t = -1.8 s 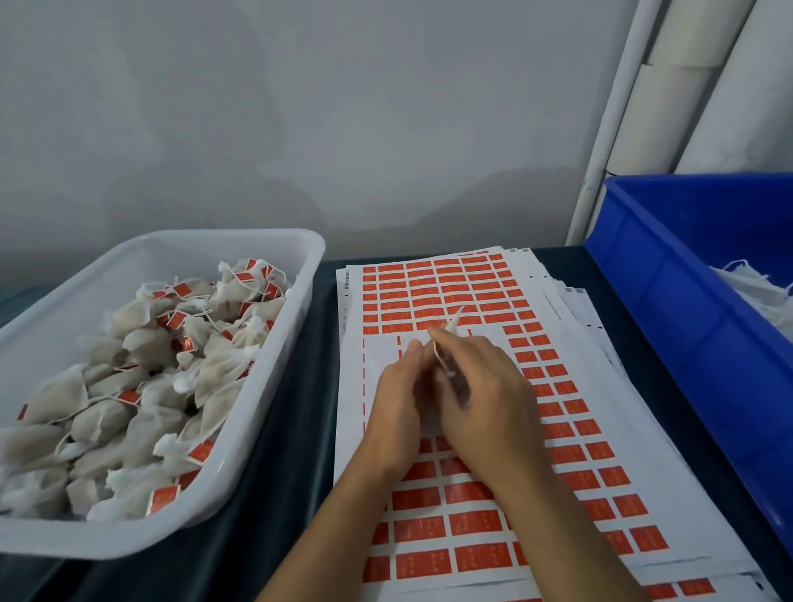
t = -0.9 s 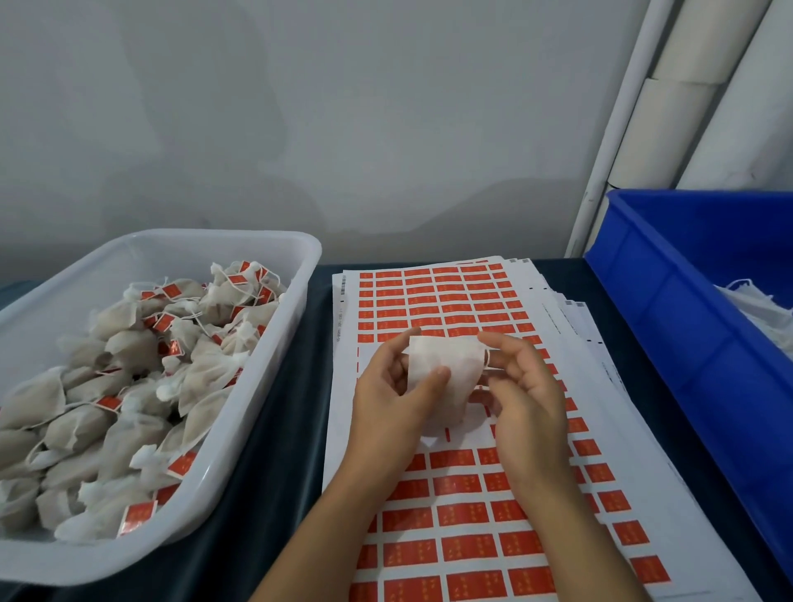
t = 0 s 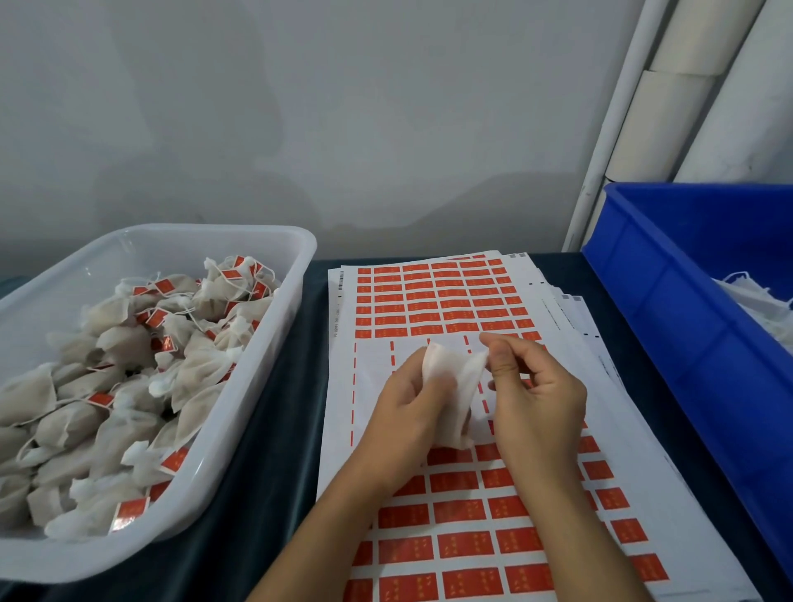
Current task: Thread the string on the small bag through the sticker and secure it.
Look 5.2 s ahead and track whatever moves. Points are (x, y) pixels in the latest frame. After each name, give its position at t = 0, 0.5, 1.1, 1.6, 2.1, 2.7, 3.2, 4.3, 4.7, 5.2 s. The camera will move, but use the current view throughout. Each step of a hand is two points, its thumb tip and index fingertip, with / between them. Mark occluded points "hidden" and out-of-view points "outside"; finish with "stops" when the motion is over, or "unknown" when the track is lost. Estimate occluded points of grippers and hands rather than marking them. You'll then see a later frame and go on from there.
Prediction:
small white drawstring bag: (451, 392) (478, 413) (467, 405) (477, 403) (487, 410) (477, 410) (450, 404) (446, 394) (447, 394) (425, 377)
left hand: (453, 361)/(467, 361) (488, 384)/(496, 423) (481, 383)/(492, 404) (488, 378)/(488, 399) (485, 393)/(487, 415) (469, 378)/(497, 411) (451, 377)/(471, 413) (475, 386)/(478, 401) (465, 382)/(471, 392) (433, 364)/(445, 374)
right hand: (500, 344)/(486, 336) (556, 327)/(537, 331) (545, 333)/(520, 341) (557, 333)/(531, 334) (561, 331)/(541, 331) (563, 329)/(542, 332) (554, 319)/(534, 327) (470, 352)/(462, 354) (475, 356)/(468, 360) (449, 370)/(443, 375)

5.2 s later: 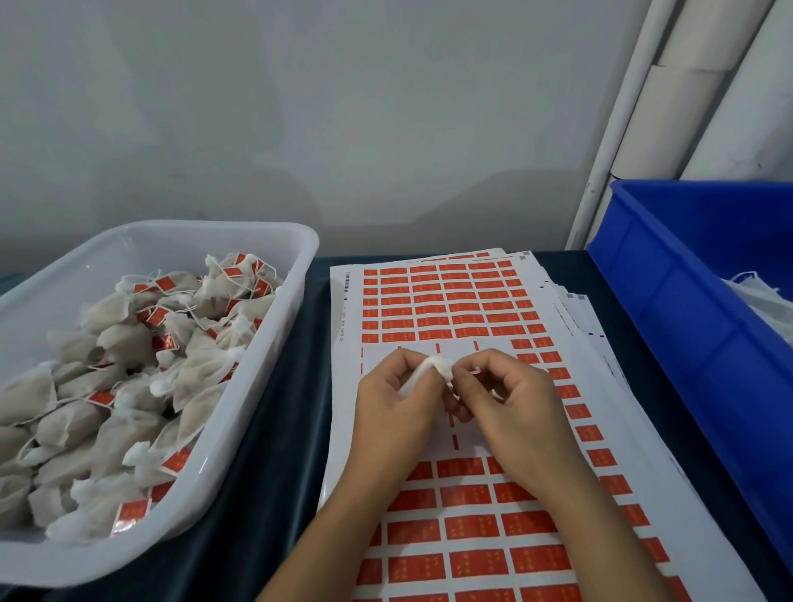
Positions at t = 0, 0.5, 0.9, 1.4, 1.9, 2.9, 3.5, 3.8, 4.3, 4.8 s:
small white drawstring bag: (429, 377) (426, 375) (434, 388) (429, 383) (430, 381) (439, 383) (436, 389) (439, 406) (444, 411) (443, 411)
left hand: (437, 364)/(449, 375) (437, 361)/(450, 376) (458, 368)/(468, 396) (444, 354)/(458, 384) (435, 356)/(455, 381) (447, 368)/(459, 361) (458, 366)/(466, 358) (448, 361)/(456, 354) (449, 364)/(462, 366) (448, 363)/(464, 369)
right hand: (454, 371)/(447, 376) (449, 370)/(446, 360) (459, 367)/(463, 365) (451, 375)/(450, 354) (447, 383)/(453, 353) (470, 360)/(480, 360) (498, 348)/(502, 353) (494, 358)/(486, 347) (482, 355)/(484, 334) (468, 372)/(451, 342)

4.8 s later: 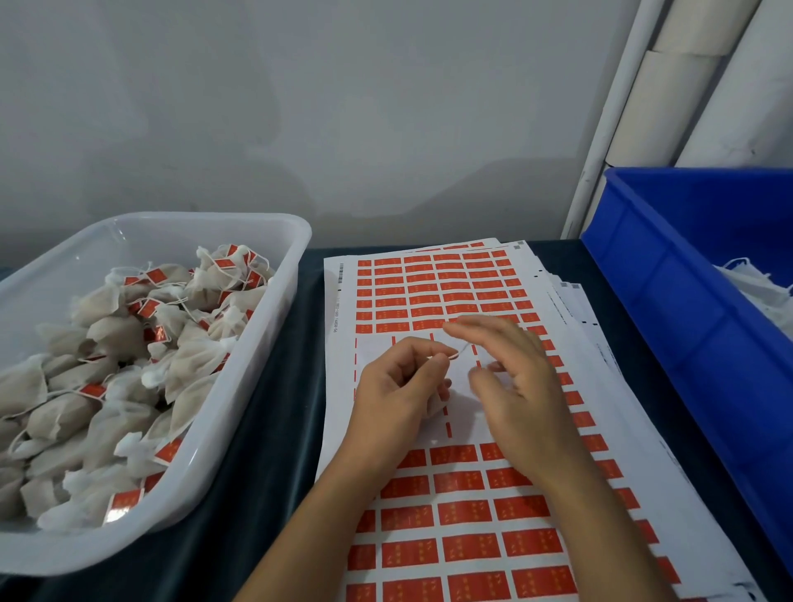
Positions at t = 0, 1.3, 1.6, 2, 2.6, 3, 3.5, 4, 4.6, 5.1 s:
small white drawstring bag: (436, 400) (436, 410) (433, 402) (438, 406) (436, 411) (413, 394) (431, 400) stops
red sticker label: (503, 425) (503, 425) (503, 425) (503, 425) (503, 425) (503, 425) (503, 425) (503, 425) (488, 393) (490, 392)
sheet of red stickers: (471, 379) (471, 379) (471, 379) (471, 384) (472, 384) (447, 370) stops
left hand: (440, 352)/(457, 357) (451, 355)/(468, 367) (439, 349)/(450, 358) (451, 357)/(462, 370) (449, 355)/(459, 367) (400, 337)/(412, 344) (418, 345)/(431, 350) (422, 347)/(433, 353) stops
right hand: (461, 361)/(444, 331) (508, 327)/(508, 332) (502, 354)/(534, 350) (494, 360)/(538, 350) (509, 352)/(532, 343) (447, 384)/(489, 357) (443, 390)/(477, 366) (449, 388)/(476, 378) (459, 380)/(475, 385) (467, 371)/(480, 381)

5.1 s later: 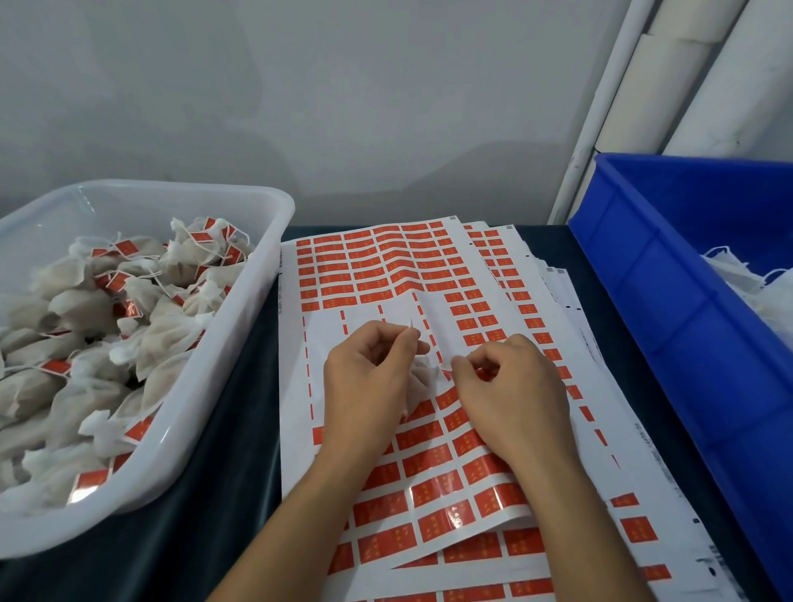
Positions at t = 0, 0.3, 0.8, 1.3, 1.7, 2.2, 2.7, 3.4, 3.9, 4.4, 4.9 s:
small white drawstring bag: (420, 380) (418, 380) (420, 380) (420, 380) (420, 384) (420, 389) (420, 395) (423, 395) stops
red sticker label: (475, 372) (471, 375) (475, 372) (483, 356) (524, 322) (497, 312) (473, 325) (465, 330) (456, 340) stops
sheet of red stickers: (426, 351) (426, 351) (426, 352) (426, 351) (432, 352) (442, 362) stops
left hand: (409, 327)/(419, 335) (408, 327)/(419, 334) (409, 326)/(420, 334) (406, 326)/(417, 333) (444, 345)/(450, 360) (408, 328)/(429, 344) (417, 331)/(432, 347) (426, 331)/(445, 345) (431, 334)/(447, 355) (433, 335)/(451, 352) (434, 337)/(455, 348)
right hand: (452, 352)/(464, 362) (439, 363)/(457, 365) (449, 356)/(460, 368) (496, 334)/(494, 344) (543, 304)/(532, 316) (486, 314)/(500, 290) (476, 313)/(465, 320) (465, 319)/(464, 315) (457, 326)/(450, 323) (452, 328)/(450, 328) (452, 329)/(450, 330)

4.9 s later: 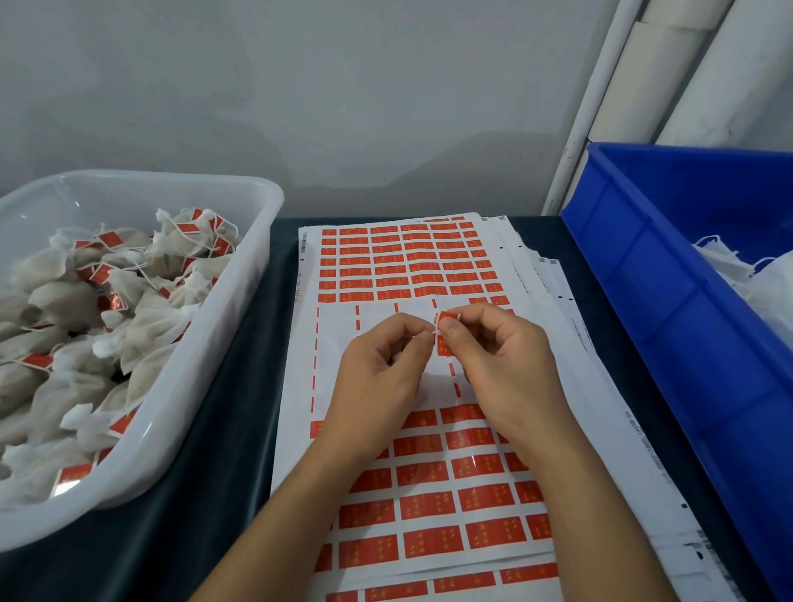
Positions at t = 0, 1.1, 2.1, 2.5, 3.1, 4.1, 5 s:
small white drawstring bag: (418, 389) (398, 390) (402, 387) (404, 385) (410, 386) (396, 367) (392, 354)
red sticker label: (446, 333) (421, 319) (420, 323) (421, 322) (439, 327) (433, 334) (436, 345)
left hand: (426, 327)/(446, 338) (409, 318)/(424, 338) (415, 316)/(425, 335) (415, 317)/(426, 332) (431, 324)/(440, 334) (441, 340)/(436, 320) (428, 330)/(439, 343)
right hand: (443, 319)/(441, 320) (439, 324)/(430, 307) (435, 325)/(434, 320) (445, 316)/(439, 317) (447, 322)/(443, 329) (448, 330)/(442, 324) (453, 315)/(448, 320)

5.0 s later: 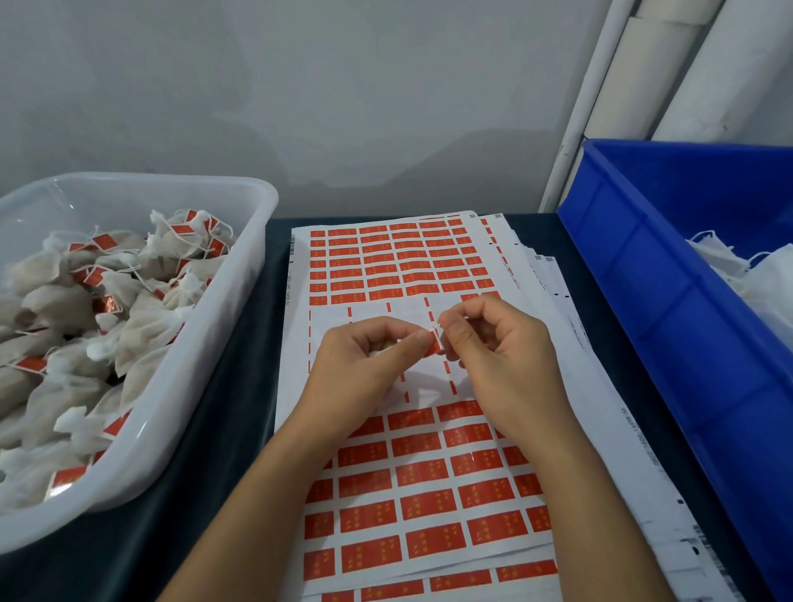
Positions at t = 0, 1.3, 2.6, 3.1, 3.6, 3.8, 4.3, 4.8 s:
small white drawstring bag: (387, 354) (384, 368) (385, 350) (385, 351) (386, 349) (388, 349) (388, 348) (410, 333)
left hand: (423, 329)/(434, 342) (416, 328)/(427, 342) (423, 329)/(425, 339) (422, 334)/(430, 346) (423, 335)/(427, 343) (422, 332)/(426, 345) (419, 331)/(426, 341) (412, 319)/(414, 310)
right hand: (447, 314)/(442, 319) (423, 344)/(421, 318) (435, 326)/(435, 330) (433, 335)/(432, 341) (431, 329)/(431, 336) (431, 326)/(430, 334) (433, 327)/(432, 336) (422, 319)/(422, 310)

